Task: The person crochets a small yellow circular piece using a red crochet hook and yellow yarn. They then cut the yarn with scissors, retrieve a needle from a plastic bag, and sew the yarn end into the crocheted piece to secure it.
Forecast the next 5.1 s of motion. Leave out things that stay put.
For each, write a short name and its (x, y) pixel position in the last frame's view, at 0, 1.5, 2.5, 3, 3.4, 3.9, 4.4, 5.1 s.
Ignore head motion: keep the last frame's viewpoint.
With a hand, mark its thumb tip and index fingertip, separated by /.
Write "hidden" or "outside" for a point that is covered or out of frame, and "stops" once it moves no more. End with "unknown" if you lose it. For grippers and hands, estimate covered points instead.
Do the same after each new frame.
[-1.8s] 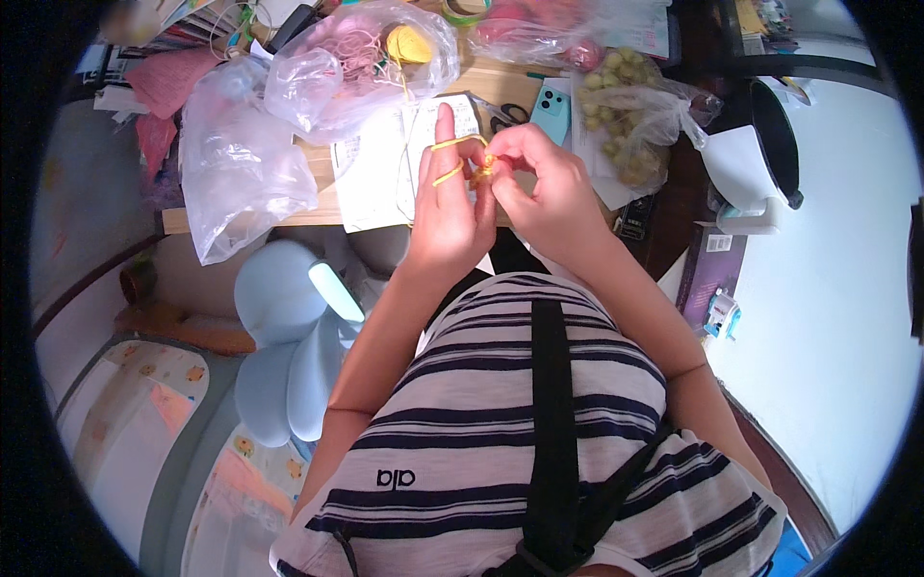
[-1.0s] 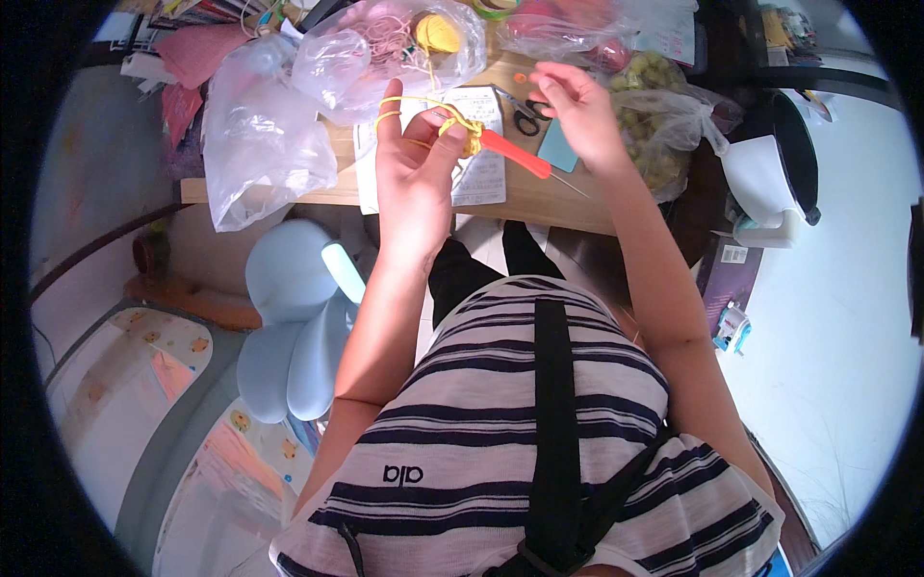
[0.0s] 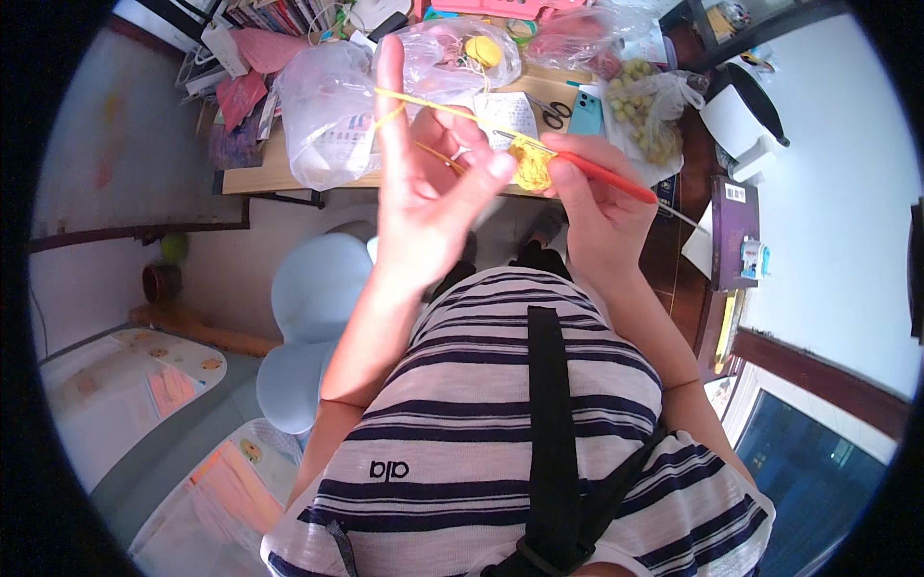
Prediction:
yellow crocheted piece: (530, 166) (645, 425) (606, 345) (578, 236) (596, 183) (616, 130) (597, 146) (560, 158)
red crochet hook: (602, 176) (661, 461) (681, 387) (700, 273) (712, 233) (672, 236) (708, 213) (695, 194)
left hand: (504, 154)/(395, 50) (639, 421)/(621, 343) (603, 343)/(662, 248) (565, 229)/(662, 175) (581, 177)/(651, 103) (604, 137)/(627, 25) (586, 150)/(653, 67) (537, 153)/(641, 122)
right hand: (548, 170)/(544, 141) (635, 429)/(658, 448) (653, 387)/(666, 365) (708, 274)/(679, 238) (696, 215)/(681, 194) (617, 201)/(638, 175) (650, 182)/(645, 162) (648, 166)/(626, 154)

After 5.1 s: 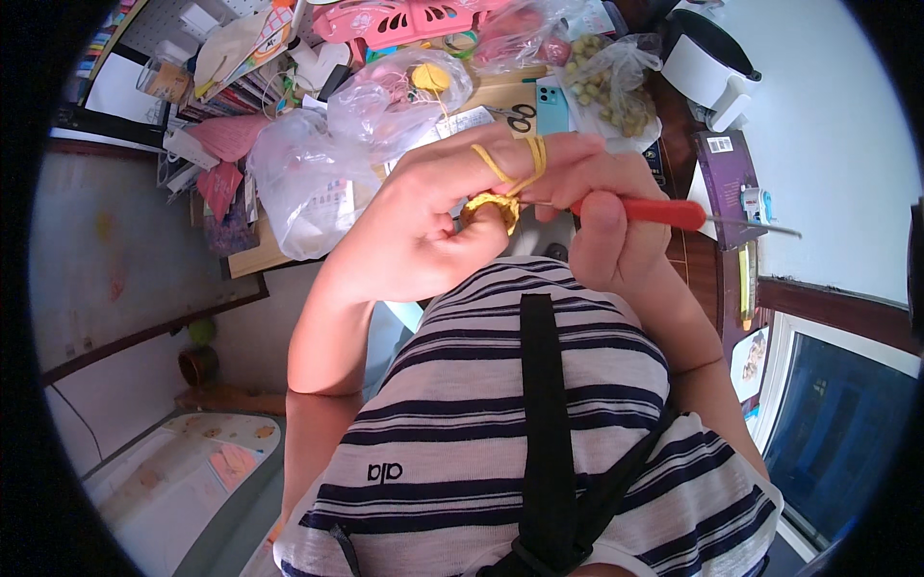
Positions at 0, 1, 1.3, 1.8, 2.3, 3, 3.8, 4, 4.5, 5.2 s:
yellow crocheted piece: (494, 209) (473, 202) (465, 218) (481, 208) (456, 202) (464, 219) (478, 166) (480, 161) (489, 152) (504, 150)
red crochet hook: (640, 211) (598, 151) (619, 183) (636, 180) (638, 242) (637, 206) (578, 144) (582, 151) (551, 175) (569, 153)
left hand: (473, 209)/(567, 143) (495, 208)/(505, 98) (479, 226)/(517, 113) (506, 239)/(509, 105) (460, 236)/(514, 129) (456, 239)/(547, 163) (501, 178)/(497, 111) (500, 174)/(498, 111) (510, 161)/(501, 107) (485, 158)/(486, 107)
right hand: (578, 200)/(555, 188) (608, 136)/(548, 150) (608, 183)/(548, 179) (640, 181)/(570, 164) (608, 244)/(544, 223) (632, 202)/(563, 200) (590, 129)/(545, 124) (576, 139)/(537, 114) (517, 159)/(517, 129) (529, 149)/(523, 117)

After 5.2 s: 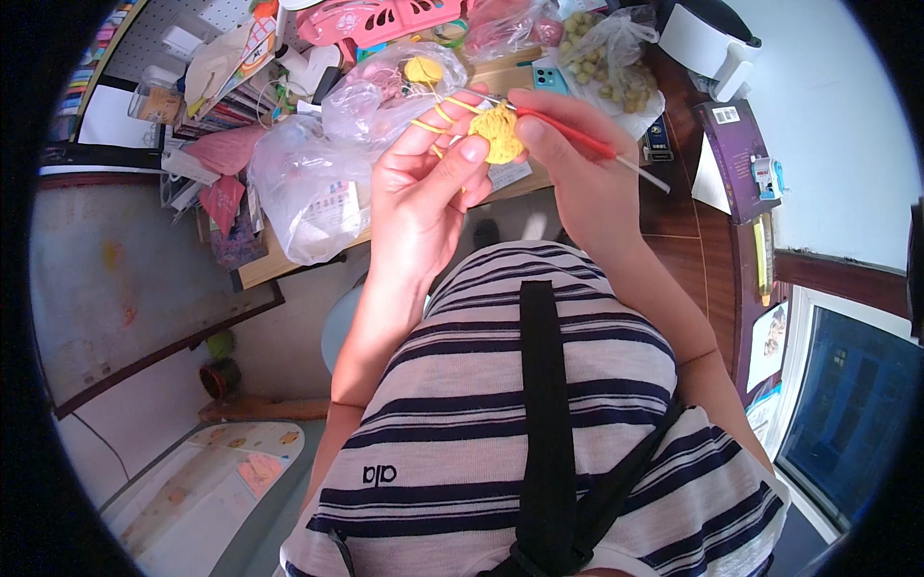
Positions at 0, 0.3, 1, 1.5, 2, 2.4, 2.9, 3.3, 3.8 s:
yellow crocheted piece: (497, 136) (497, 133) (542, 111) (501, 124) (497, 131) (497, 133) (500, 158) (505, 143) (529, 143)
red crochet hook: (566, 133) (569, 138) (613, 106) (583, 129) (567, 110) (570, 117) (567, 106) (568, 107) (602, 103)
left hand: (477, 146)/(474, 93) (494, 149)/(485, 95) (427, 137)/(456, 117) (479, 150)/(472, 103) (460, 137)/(480, 115) (481, 142)/(481, 113) (490, 160)/(495, 135) (501, 150)/(499, 131) (522, 135)/(520, 116)
right hand: (523, 132)/(514, 99) (523, 133)/(520, 99) (573, 103)/(564, 71) (529, 124)/(526, 93) (532, 106)/(508, 85) (530, 114)/(515, 87) (546, 113)/(514, 97) (570, 101)/(534, 94) (571, 103)/(547, 88)

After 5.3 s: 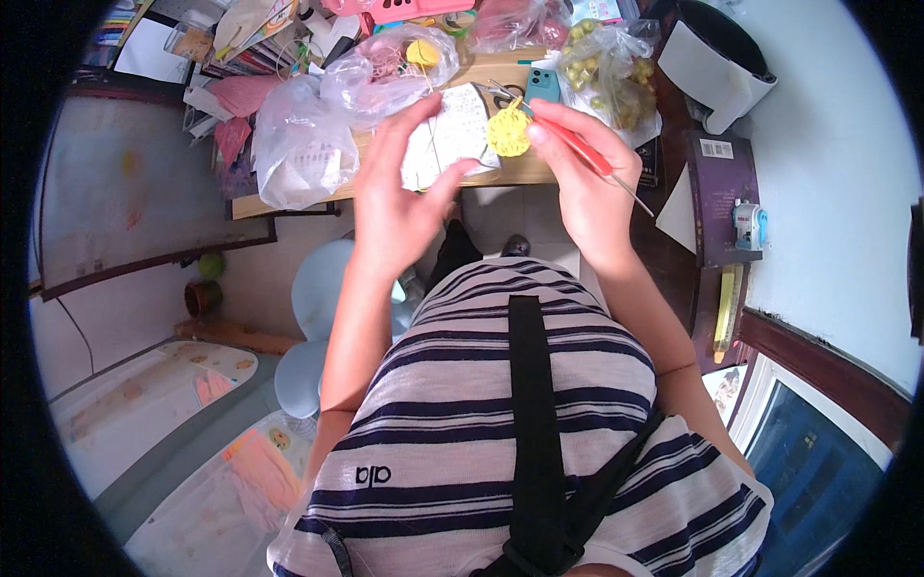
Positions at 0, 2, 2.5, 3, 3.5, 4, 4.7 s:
yellow crocheted piece: (508, 131) (443, 168) (426, 162) (412, 148) (389, 133) (389, 97) (376, 98)
red crochet hook: (575, 146) (557, 143) (499, 140) (486, 123) (467, 96) (470, 44) (455, 123)
left hand: (468, 162)/(438, 102) (434, 169)/(445, 146) (423, 157)/(424, 131) (399, 141)/(411, 128) (378, 124)/(394, 112) (384, 91)/(395, 78) (370, 94)/(374, 87)
right hand: (532, 132)/(533, 105) (529, 132)/(515, 123) (474, 154)/(459, 143) (446, 149)/(448, 145) (434, 120)/(438, 122) (444, 62)/(442, 64) (464, 127)/(468, 122)

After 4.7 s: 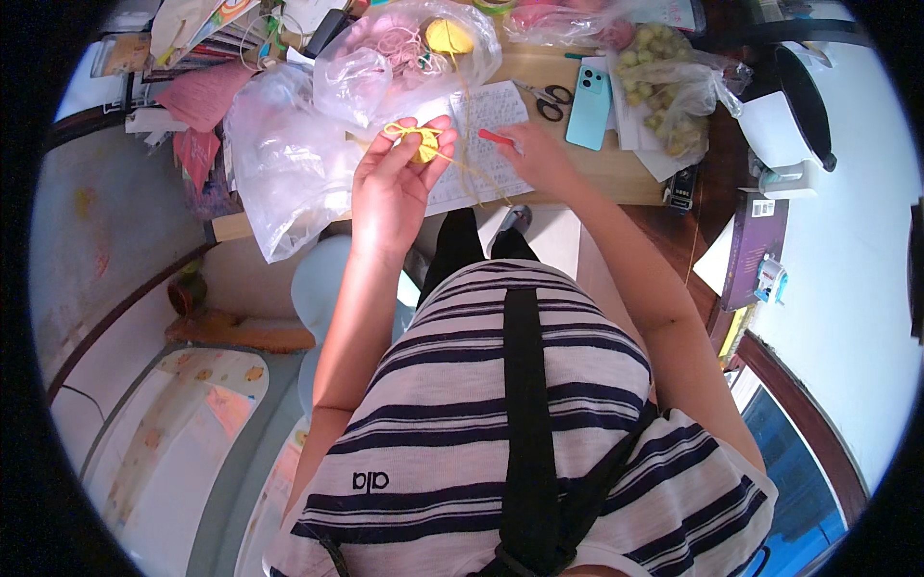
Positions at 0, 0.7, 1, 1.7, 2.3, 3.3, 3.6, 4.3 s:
yellow crocheted piece: (422, 143) (436, 224) (477, 289) (532, 392) (551, 375) (514, 302) (478, 218) (391, 149)
black-handled scissors: (546, 98) (553, 110) (595, 323) (583, 404) (602, 421) (653, 313) (577, 173) (528, 113)
left hand: (412, 137)/(417, 123) (408, 207)/(417, 191) (454, 277)/(460, 262) (517, 385)/(528, 377) (559, 363)/(550, 364) (530, 286)/(509, 289) (472, 195)/(457, 188) (393, 136)/(379, 121)
right hand: (508, 143)/(510, 134) (554, 128)/(561, 122) (614, 335)/(567, 300) (577, 405)/(562, 384) (607, 412)/(575, 397) (667, 289)/(613, 311) (566, 160)/(557, 170) (525, 126)/(523, 124)

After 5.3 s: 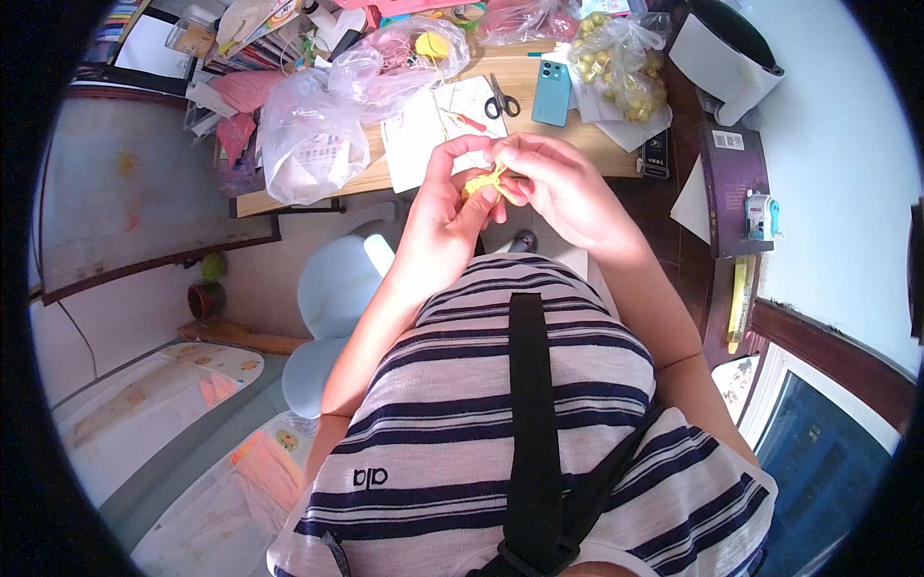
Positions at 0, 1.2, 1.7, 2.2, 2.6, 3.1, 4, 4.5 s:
yellow crocheted piece: (484, 186) (532, 193) (545, 198) (527, 196) (532, 209) (517, 226) (441, 188) hidden
left hand: (497, 188)/(490, 147) (541, 187)/(550, 166) (556, 192)/(570, 173) (556, 193)/(551, 191) (548, 212)/(534, 195) (528, 229)/(525, 224) (451, 187)/(456, 182) (406, 134)/(405, 130)
right hand: (508, 149)/(489, 164) (575, 116)/(557, 145) (654, 102)/(649, 89) (642, 111)/(644, 103) (614, 115)/(626, 118) (578, 143)/(583, 138) (470, 178)/(472, 171) (418, 83)/(413, 70)

